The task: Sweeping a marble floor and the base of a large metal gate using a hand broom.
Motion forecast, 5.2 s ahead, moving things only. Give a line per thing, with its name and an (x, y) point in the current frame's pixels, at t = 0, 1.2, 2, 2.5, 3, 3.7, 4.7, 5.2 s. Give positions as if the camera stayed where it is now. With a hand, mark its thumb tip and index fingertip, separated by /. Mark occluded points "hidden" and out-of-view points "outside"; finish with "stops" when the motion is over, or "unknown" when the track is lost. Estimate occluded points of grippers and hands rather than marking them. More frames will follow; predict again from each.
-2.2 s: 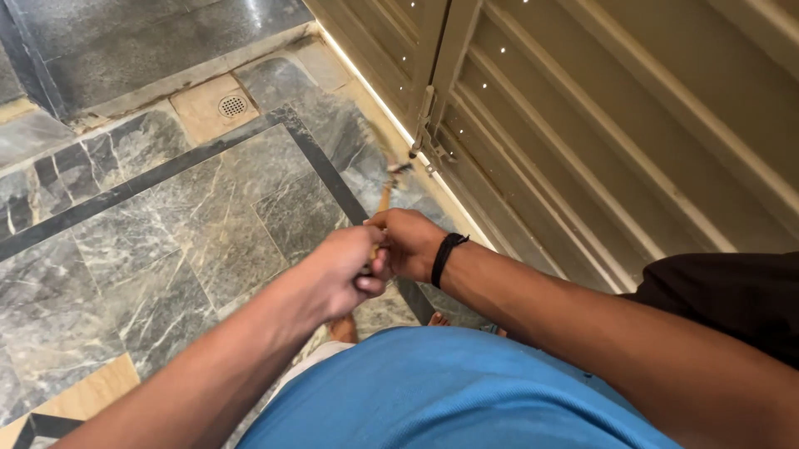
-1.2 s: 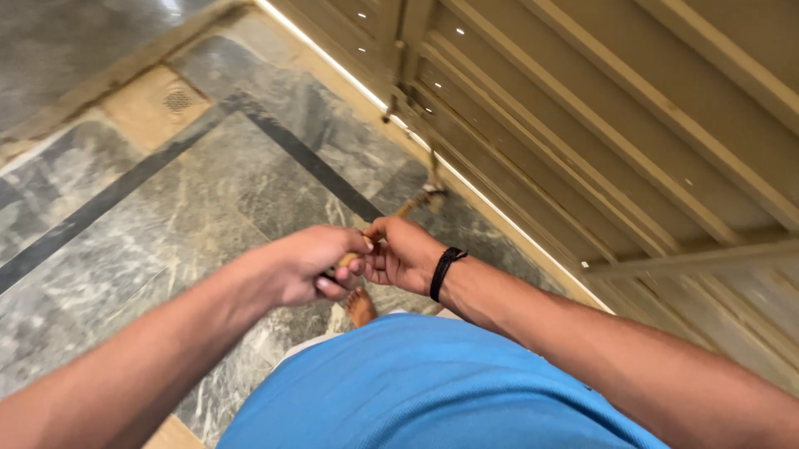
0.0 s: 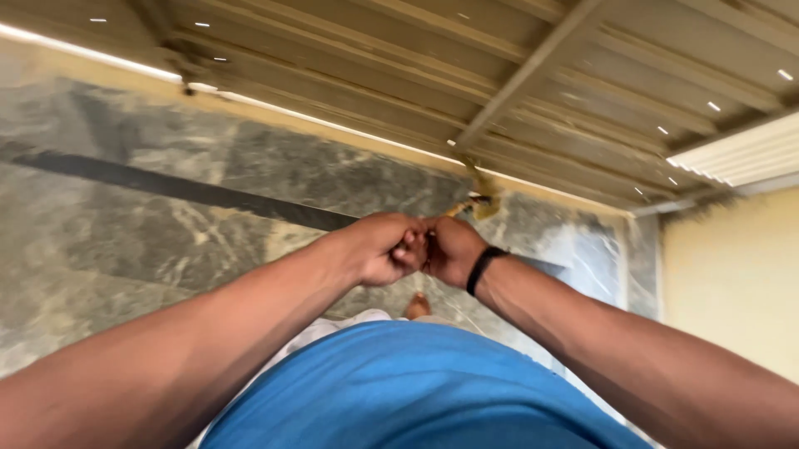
wooden-handled straw broom: (467, 206) (525, 267) (588, 278) (532, 279) (641, 282) (566, 288) (501, 381) (578, 382)
left hand: (427, 230)/(418, 232) (517, 297)/(521, 295) (560, 330)/(561, 324) (546, 327)/(555, 324) (594, 300)/(591, 308) (568, 337)/(571, 335) (518, 411)/(534, 419) (543, 405)/(550, 417)
right hand: (418, 222)/(411, 228) (502, 289)/(502, 294) (550, 311)/(539, 320) (530, 315)/(528, 329) (603, 301)/(599, 310) (581, 337)/(585, 350) (518, 406)/(539, 432) (550, 415)/(556, 434)

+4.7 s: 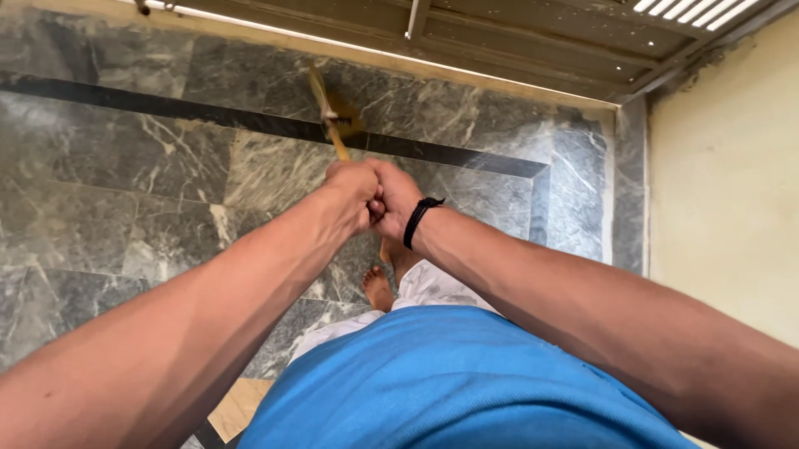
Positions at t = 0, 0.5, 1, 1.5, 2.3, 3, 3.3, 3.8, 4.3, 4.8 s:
wooden-handled straw broom: (332, 126) (420, 134) (340, 26) (342, 26) outside outside outside (95, 44) outside outside
left hand: (366, 173)/(378, 176) (399, 174)/(400, 178) (361, 92)/(364, 84) (339, 71)/(335, 70) (168, 65)/(170, 64) (51, 84)/(67, 88) (83, 70)/(108, 61) (138, 101)/(138, 98) (61, 56)/(76, 53) (131, 61)/(125, 58)
right hand: (362, 164)/(378, 182) (391, 167)/(389, 176) (347, 73)/(354, 78) (329, 57)/(326, 61) (151, 46)/(141, 56) (33, 68)/(13, 69) (56, 50)/(45, 51) (113, 86)/(109, 95) (43, 38)/(28, 45) (96, 36)/(96, 46)

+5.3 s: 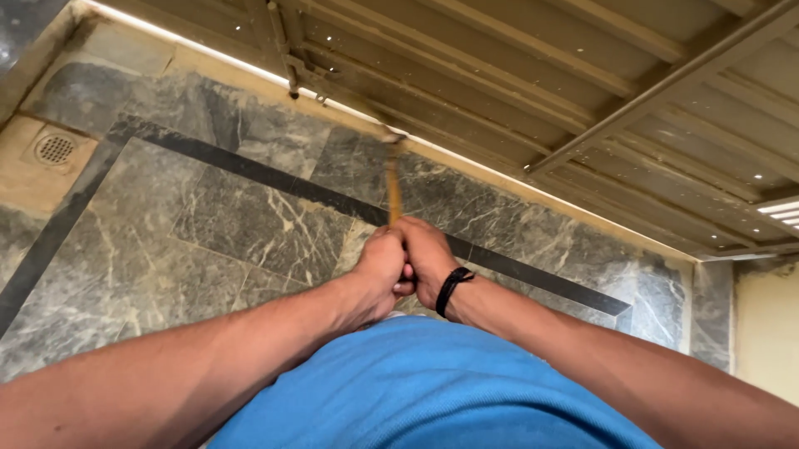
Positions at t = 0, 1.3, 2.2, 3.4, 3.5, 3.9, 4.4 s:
wooden-handled straw broom: (392, 175) (269, 202) (144, 205) (131, 153) (160, 163) (113, 115) (170, 82)
left hand: (399, 234)/(408, 235) (214, 231)/(216, 243) (116, 259)/(123, 263) (111, 217)/(131, 217) (138, 216)/(148, 218) (150, 174)/(162, 179) (158, 154)/(169, 153)
right hand: (395, 224)/(388, 227) (203, 231)/(186, 228) (113, 250)/(91, 257) (105, 210)/(87, 214) (125, 206)/(105, 211) (138, 161)/(128, 173) (142, 134)/(137, 141)

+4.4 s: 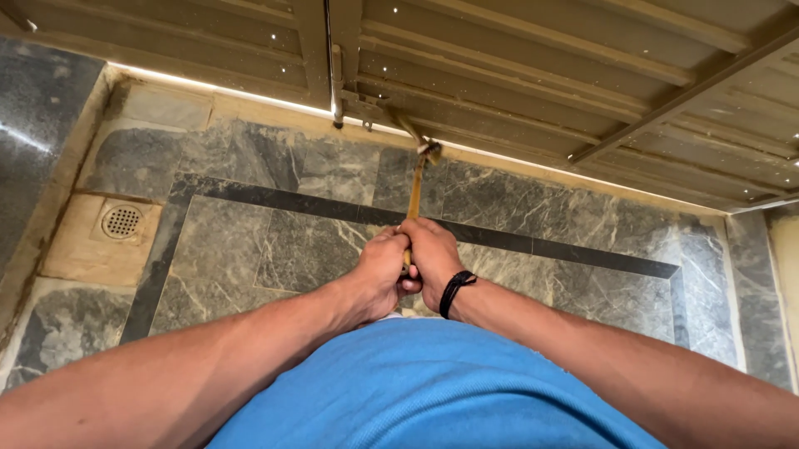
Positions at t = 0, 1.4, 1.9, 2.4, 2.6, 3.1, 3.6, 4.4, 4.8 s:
wooden-handled straw broom: (418, 171) (239, 248) (49, 215) (92, 315) outside (48, 245) (175, 243) (227, 187) (138, 166)
left hand: (408, 236)/(417, 233) (232, 284)/(241, 284) (74, 299)/(97, 281) (87, 343)/(90, 352) (62, 344)/(85, 334) (64, 317)/(81, 310) (182, 274)/(175, 283) (235, 238)/(234, 240) (216, 226)/(217, 225)
right hand: (405, 223)/(397, 229) (213, 283)/(213, 295) (52, 289)/(39, 289) (61, 337)/(45, 352) outside (38, 311)/(33, 320) (152, 273)/(144, 289) (215, 239)/(216, 247) (183, 222)/(181, 227)

